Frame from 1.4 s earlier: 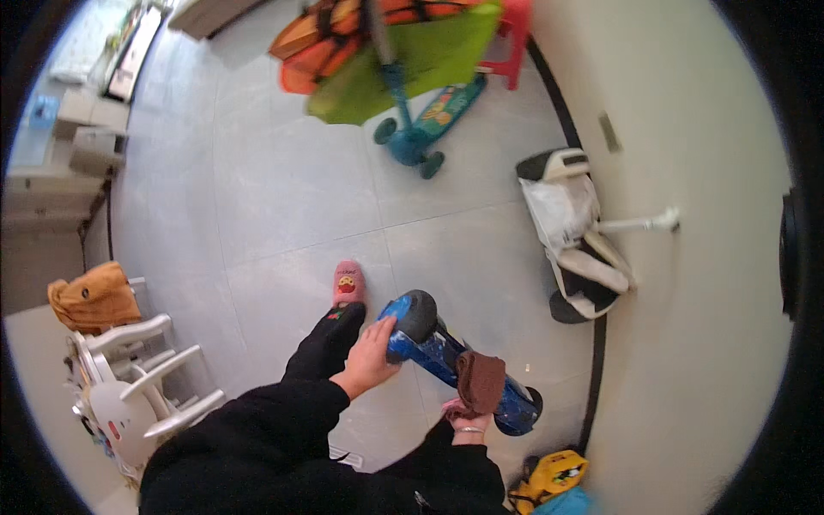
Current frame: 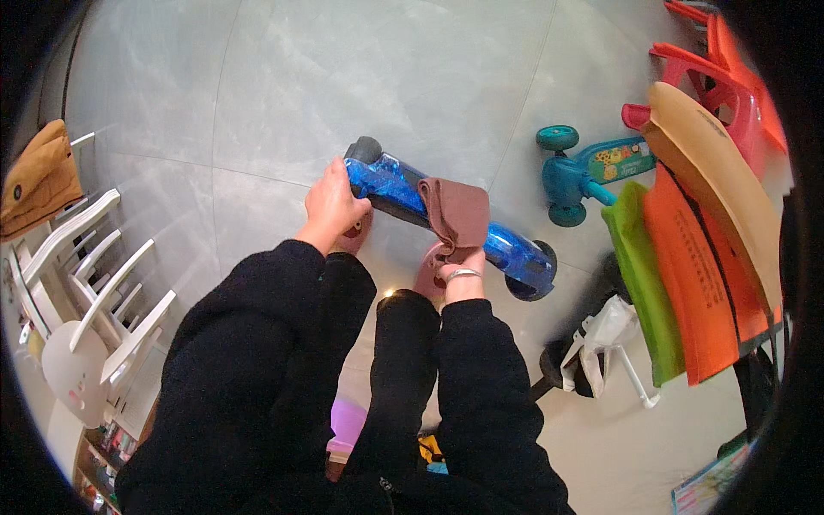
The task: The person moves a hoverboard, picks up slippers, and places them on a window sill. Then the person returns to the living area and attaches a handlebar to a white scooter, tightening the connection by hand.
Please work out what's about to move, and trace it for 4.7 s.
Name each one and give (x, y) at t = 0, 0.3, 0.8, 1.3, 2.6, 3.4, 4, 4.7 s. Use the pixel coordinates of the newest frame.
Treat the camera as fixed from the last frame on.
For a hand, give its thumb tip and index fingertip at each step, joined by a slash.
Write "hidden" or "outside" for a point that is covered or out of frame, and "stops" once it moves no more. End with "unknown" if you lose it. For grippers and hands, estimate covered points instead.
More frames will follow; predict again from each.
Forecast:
blue hoverboard: (444, 219) (453, 206) (450, 191) (479, 178) stops
brown cloth: (456, 214) (455, 201) (469, 177) (449, 236) (510, 422) (557, 390) (533, 429) (572, 376)
black shoe with beige sole: hidden hidden hidden hidden (604, 411) (598, 385) (589, 424) (585, 419)
left hand: (359, 200)/(340, 169) (363, 173)/(347, 143) (372, 185)/(360, 146) (380, 250)/(371, 222) (534, 436)/(524, 421) (547, 395)/(539, 390) (561, 390)/(547, 381) (567, 382)/(557, 371)
right hand: (470, 230)/(458, 222) (467, 211)/(458, 207) (482, 187)/(470, 184) (473, 243)/(459, 239) (507, 429)/(513, 426) (585, 377)/(580, 377) (551, 421)/(549, 413) (597, 377)/(585, 369)

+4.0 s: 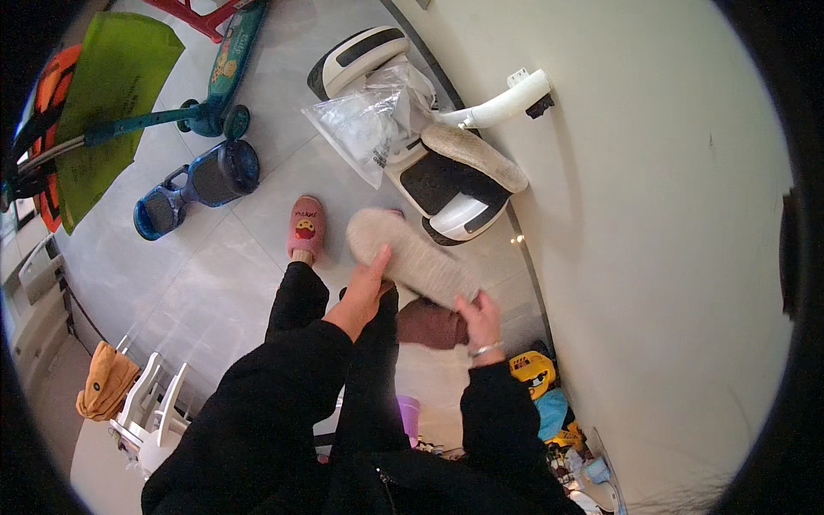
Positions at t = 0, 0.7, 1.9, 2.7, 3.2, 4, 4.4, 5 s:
brown cloth: (430, 326) (488, 211) (397, 445) outside outside (381, 513) outside outside
black shoe with beige sole: (412, 260) (365, 259) (224, 429) outside (485, 507) (466, 498) outside outside
black shoe with beige sole: (475, 157) (472, 154) (399, 403) outside (497, 509) (441, 486) (372, 511) (330, 509)
left hand: (383, 248)/(386, 251) (341, 235)/(350, 233) (255, 312)/(290, 280) outside/(506, 485) (546, 487)/(543, 475) (480, 486)/(458, 469) outside/(394, 500) outside/(350, 499)
right hand: (455, 296)/(457, 286) (525, 177)/(508, 186) (460, 446)/(463, 420) outside/(456, 504) outside/(453, 499) outside/(402, 496) outside/(344, 507) outside/(317, 505)

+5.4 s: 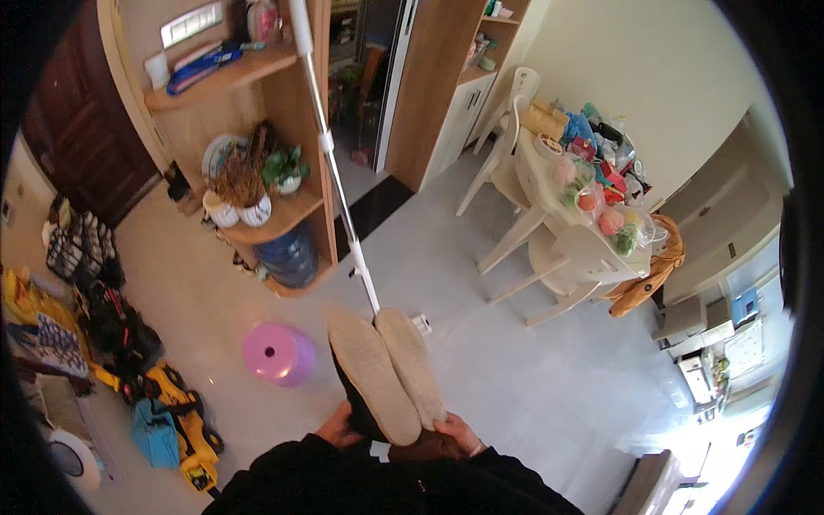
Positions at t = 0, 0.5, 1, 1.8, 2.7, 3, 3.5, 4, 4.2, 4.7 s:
brown cloth: (425, 449) (470, 391) (516, 315) (440, 153) (361, 110) (337, 94) (306, 74) (281, 60) (285, 48) (312, 47)
black shoe with beige sole: (371, 377) (434, 313) (464, 240) (405, 104) (317, 80) hidden hidden hidden hidden hidden
black shoe with beige sole: (411, 367) (458, 316) (504, 240) (430, 113) hidden hidden (281, 66) (268, 54) (279, 41) (313, 40)
left hand: (366, 405)/(372, 391) (449, 366)/(441, 331) (467, 259)/(467, 257) (427, 124)/(411, 117) (321, 82)/(311, 90) unknown
right hand: (436, 423)/(418, 413) (470, 365)/(454, 367) (520, 286)/(507, 287) (444, 137)/(437, 146) (341, 100)/(337, 108) (310, 84)/(307, 93) (285, 65)/(285, 76) (277, 53)/(276, 59) (289, 44)/(289, 47) (314, 42)/(310, 45)

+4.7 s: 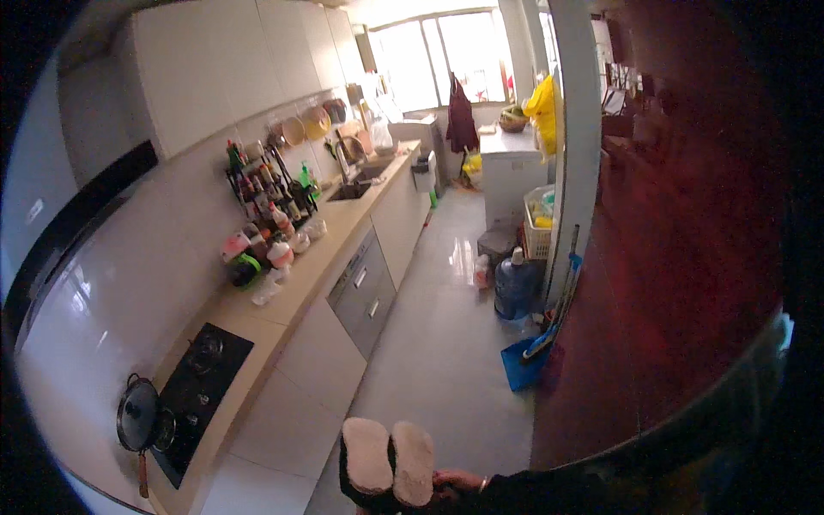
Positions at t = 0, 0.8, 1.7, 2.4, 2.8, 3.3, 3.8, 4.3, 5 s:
brown cloth: (442, 497) (436, 366) (441, 234) (461, 198) (458, 173) (464, 157) (473, 146) (477, 142) (493, 149)
black shoe with beige sole: (412, 463) (422, 319) (427, 213) (448, 184) (448, 163) (458, 148) (465, 137) (474, 135) (503, 139)
right hand: (431, 478)/(421, 481) (437, 365)/(434, 360) (434, 229)/(432, 233) (459, 194)/(458, 197) (455, 170)/(453, 173) (464, 154)/(463, 157) (471, 143)/(469, 146) (479, 140)/(479, 144) (506, 146)/(507, 149)

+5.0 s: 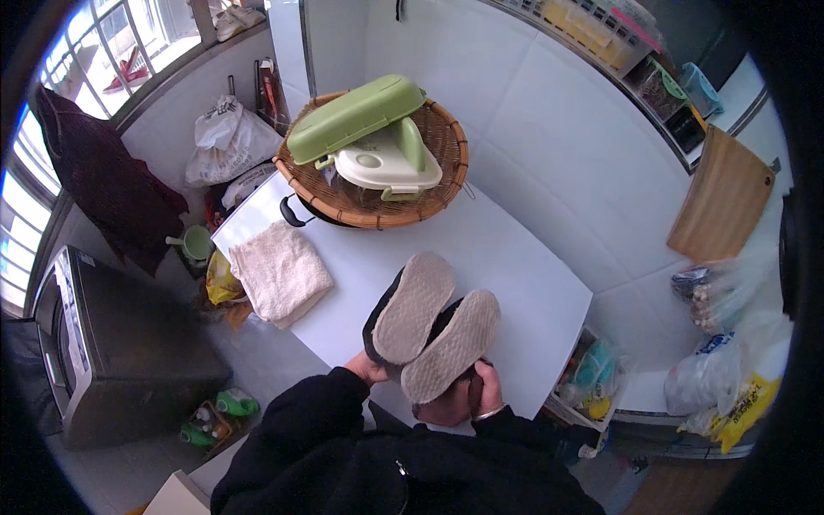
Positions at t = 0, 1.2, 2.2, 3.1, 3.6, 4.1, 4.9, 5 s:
brown cloth: (448, 406) (256, 366) (279, 329) (265, 347) (253, 360) (247, 327) (179, 111) (187, 91)
black shoe with beige sole: (451, 345) (424, 322) stops
white bucket with yellow bag: (224, 279) (224, 279) (224, 279) (237, 303) (227, 337) (210, 315) hidden hidden
right hand: (476, 363)/(463, 351) (256, 355)/(251, 350) (277, 311)/(284, 311) (263, 327)/(269, 329) (251, 347)/(255, 343) (246, 313)/(251, 312) (183, 115)/(186, 110) (191, 95)/(195, 91)

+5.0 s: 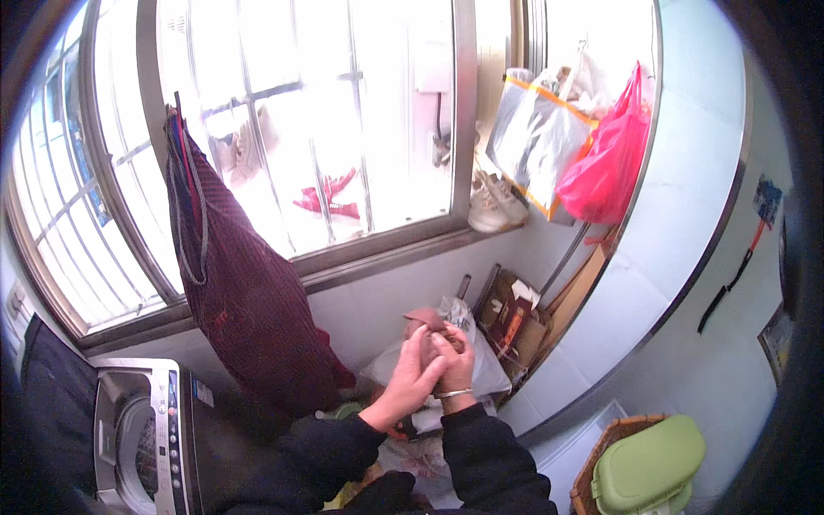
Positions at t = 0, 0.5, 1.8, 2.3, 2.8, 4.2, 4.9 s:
brown cloth: (429, 327) (468, 235) (401, 230) (370, 253) (407, 262) (513, 509) (463, 474)
black shoe with beige sole: outside outside outside outside outside outside (530, 429)
sliding window pane: (309, 129) (309, 129) (310, 86) (285, 109) hidden hidden (313, 167)
left hand: (440, 359)/(424, 327) (424, 232)/(416, 197) (366, 227)/(356, 196) (352, 225)/(345, 204) (402, 275)/(397, 248) (531, 502)/(543, 499) (488, 468)/(517, 462)
right hand: (435, 336)/(437, 326) (472, 225)/(484, 205) (403, 222)/(421, 196) (366, 247)/(380, 222) (406, 270)/(417, 255) unknown

